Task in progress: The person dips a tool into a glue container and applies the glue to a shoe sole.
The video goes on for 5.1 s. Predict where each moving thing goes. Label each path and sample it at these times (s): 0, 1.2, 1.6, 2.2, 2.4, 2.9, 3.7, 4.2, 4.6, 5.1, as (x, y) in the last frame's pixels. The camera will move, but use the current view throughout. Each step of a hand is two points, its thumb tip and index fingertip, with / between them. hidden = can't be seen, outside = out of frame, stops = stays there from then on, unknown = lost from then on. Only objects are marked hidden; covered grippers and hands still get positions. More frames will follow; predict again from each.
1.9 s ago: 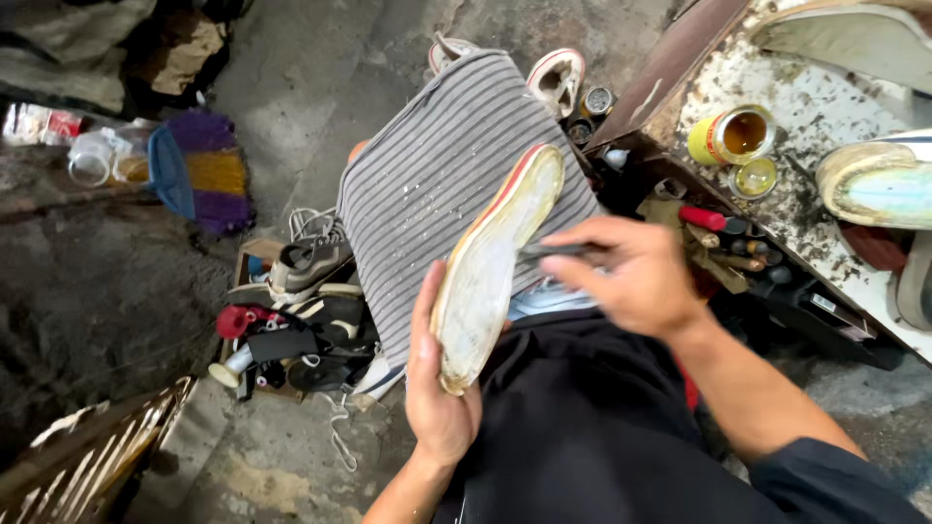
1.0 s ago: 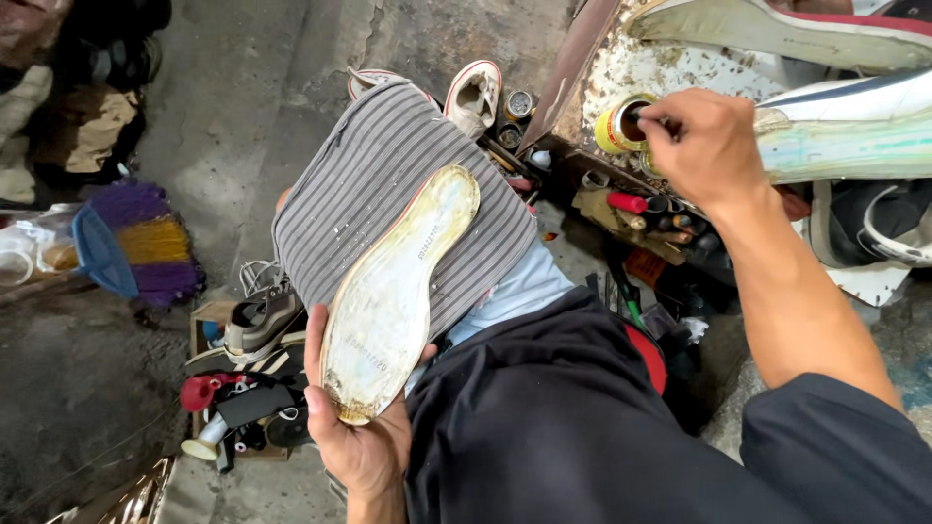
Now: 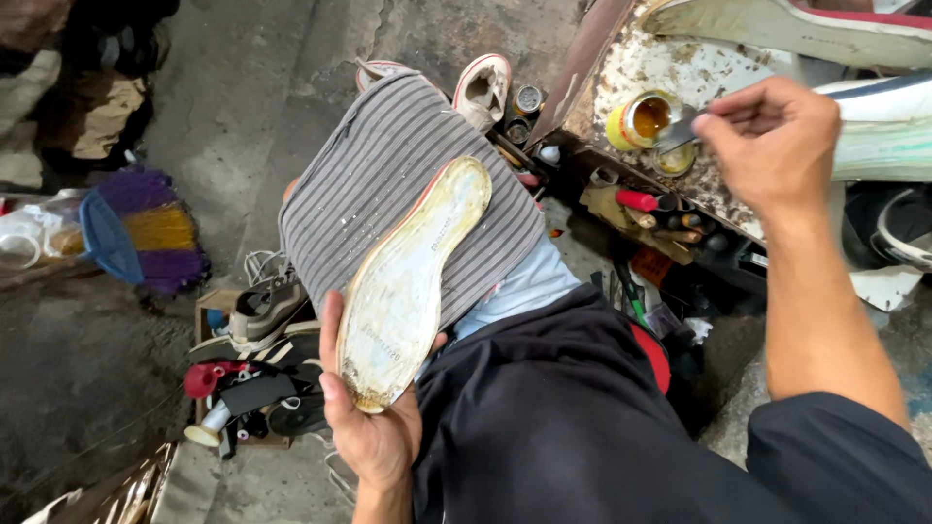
flat black glue spreader: (680, 132) (453, 274) (450, 304) (487, 196) (444, 300) (466, 255) (471, 215) (473, 329) (675, 115) (657, 115)
left hand: (323, 376)/(334, 296) (319, 359)/(336, 276) (322, 348)/(330, 272) (326, 352)/(332, 278) (330, 352)/(336, 276) (325, 350)/(329, 279) (315, 352)/(321, 282) (320, 352)/(327, 282) (300, 353)/(318, 288) (301, 356)/(320, 287)
right hand: (696, 115)/(711, 109) (453, 280)/(447, 266) (440, 293)/(438, 282) (481, 197)/(479, 191) (428, 306)/(431, 292) (451, 259)/(442, 244) (470, 215)/(468, 206) (437, 333)/(428, 328) (695, 122)/(684, 97) (649, 119)/(653, 104)

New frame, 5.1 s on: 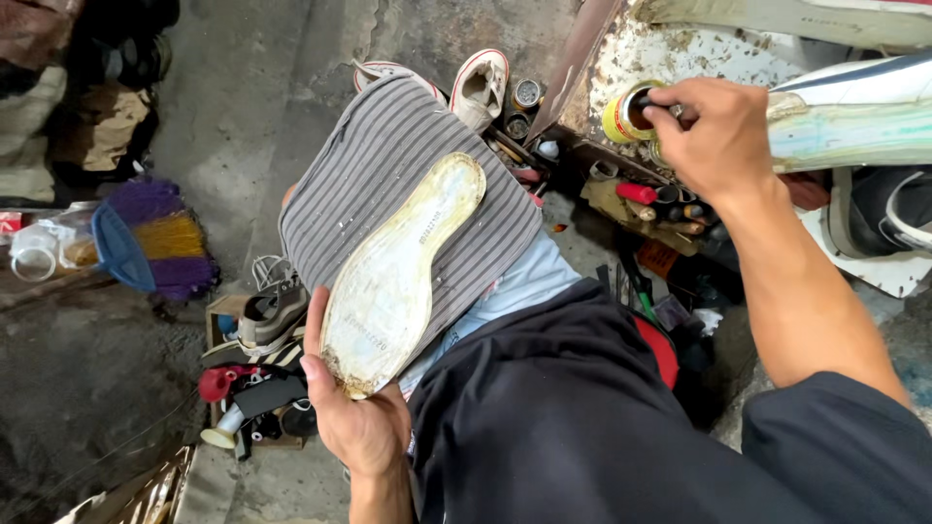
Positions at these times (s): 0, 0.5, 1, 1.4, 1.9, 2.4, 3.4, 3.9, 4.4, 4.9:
white shoe sole with red trim: (399, 272) (404, 271) (401, 271) (389, 271) (385, 276) (377, 283) (387, 276) (388, 272) (381, 280) (419, 220)
flat black glue spreader: (655, 103) (694, 96) (654, 150) (455, 290) (439, 328) (434, 309) (433, 334) (442, 228) (476, 222) (522, 223)
left hand: (300, 363)/(319, 292) (309, 365)/(324, 290) (322, 353)/(325, 288) (316, 347)/(327, 278) (327, 348)/(333, 278) (317, 355)/(322, 285) (323, 354)/(319, 289) (306, 348)/(311, 286) (231, 219)/(312, 231) (329, 195)/(315, 184)
right hand: (648, 108)/(651, 93) (701, 85)/(716, 78) (661, 142)/(675, 124) (452, 308)/(445, 278) (415, 344)/(413, 326) (422, 324)/(419, 308) (406, 342)/(405, 329) (440, 229)/(427, 225) (486, 248)/(457, 215) (519, 249)/(511, 207)

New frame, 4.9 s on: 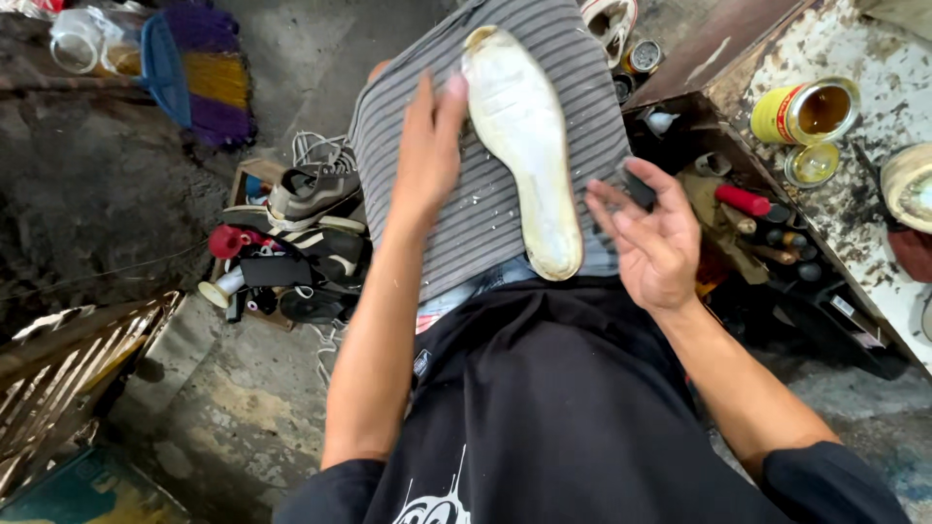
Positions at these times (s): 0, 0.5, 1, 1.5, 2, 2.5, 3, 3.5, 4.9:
white shoe sole with red trim: (527, 146) (527, 140) (534, 156) (515, 158) (504, 155) (500, 161) (494, 164) (493, 163) (506, 178)
flat black glue spreader: (638, 188) (901, 117) (843, 112) (908, 109) (840, 153) (621, 121) (603, 121) (613, 121) (847, 110)
left hand: (457, 80)/(424, 67) (579, 256)/(514, 191) (501, 261)/(420, 193) (469, 256)/(415, 187) (486, 232)/(428, 156) (496, 242)/(436, 162) (500, 238)/(431, 166) (499, 236)/(430, 167) (498, 234)/(446, 171)
right hand: (623, 214)/(632, 166) (892, 116)/outside (838, 110)/(852, 103) (926, 98)/outside (854, 141)/(894, 125) (610, 132)/(609, 112) (592, 134)/(591, 117) (581, 122)/(585, 113) (850, 116)/(861, 104)

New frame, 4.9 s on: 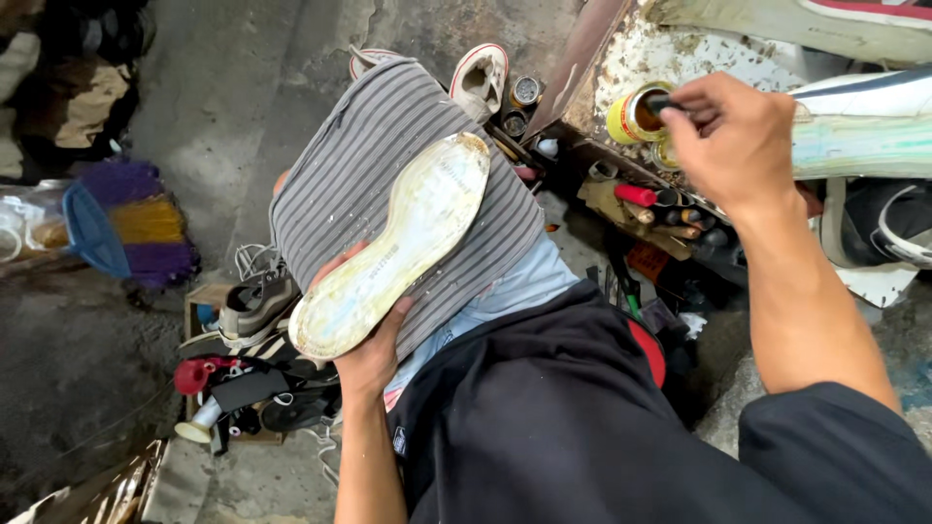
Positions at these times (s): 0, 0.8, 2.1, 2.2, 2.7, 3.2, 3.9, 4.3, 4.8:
flat black glue spreader: (666, 105) (692, 112) (495, 151) (476, 138) (478, 169) (625, 94) (659, 109) (738, 80) (688, 120)
right hand: (670, 109)/(673, 97) (707, 98)/(716, 92) (493, 159)/(472, 163) (479, 138)/(458, 141) (476, 176)/(467, 164) (634, 99)/(625, 80) (658, 108)/(659, 102) (763, 77)/(793, 65) (704, 104)/(718, 94)

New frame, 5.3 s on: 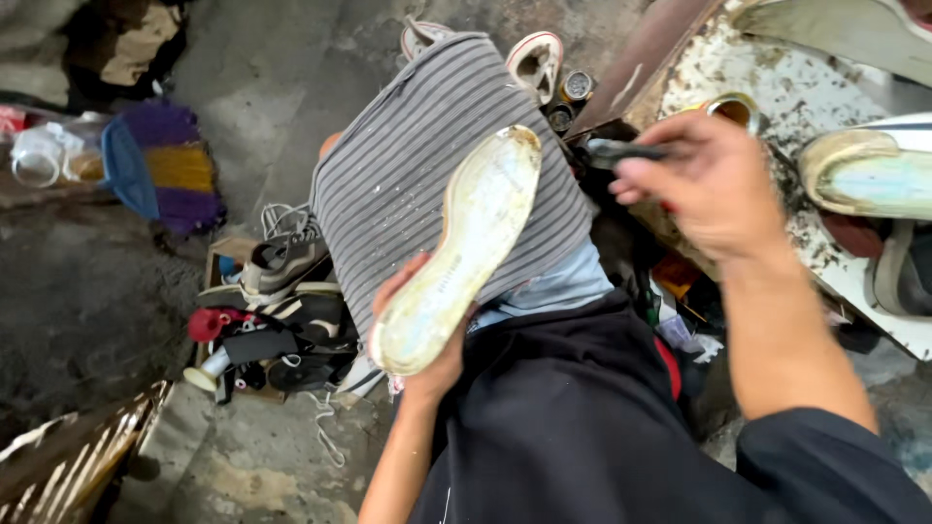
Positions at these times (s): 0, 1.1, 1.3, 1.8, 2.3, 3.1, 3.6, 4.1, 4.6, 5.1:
flat black glue spreader: (626, 150) (518, 149) (530, 155) (532, 166) (534, 173) (557, 172) (564, 207) (572, 152) (544, 242) (614, 181)
left hand: (474, 306)/(406, 272) (483, 307)/(414, 296) (484, 310)/(419, 298) (484, 311)/(420, 301) (485, 312)/(421, 301) (481, 306)/(416, 297) (483, 309)/(416, 297) (485, 303)/(417, 286) (481, 301)/(413, 283) (482, 300)/(412, 275)
right hand: (622, 175)/(631, 146) (524, 160)/(516, 142) (517, 156)/(514, 158) (518, 164)/(511, 170) (512, 167)/(512, 178) (544, 169)/(537, 181) (548, 206)/(538, 216) (550, 156)/(552, 154) (521, 246)/(521, 247) (631, 183)/(620, 158)

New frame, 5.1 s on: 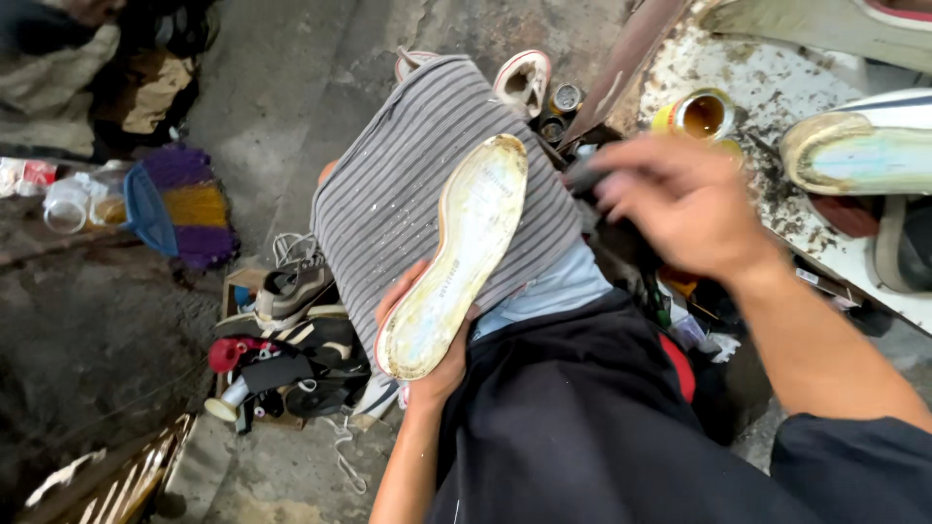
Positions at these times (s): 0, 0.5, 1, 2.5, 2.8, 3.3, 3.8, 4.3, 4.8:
flat black glue spreader: (587, 176) (739, 113) (721, 122) (550, 169) (543, 150) (546, 188) (533, 218) (533, 191) (552, 181)
right hand: (603, 176)/(589, 154) (741, 119)/(750, 101) (710, 120)/(707, 114) (545, 175)/(545, 150) (537, 161)/(533, 138) (545, 192)/(527, 195) (518, 227)/(509, 223) (519, 205)/(516, 195) (536, 185)/(530, 183)

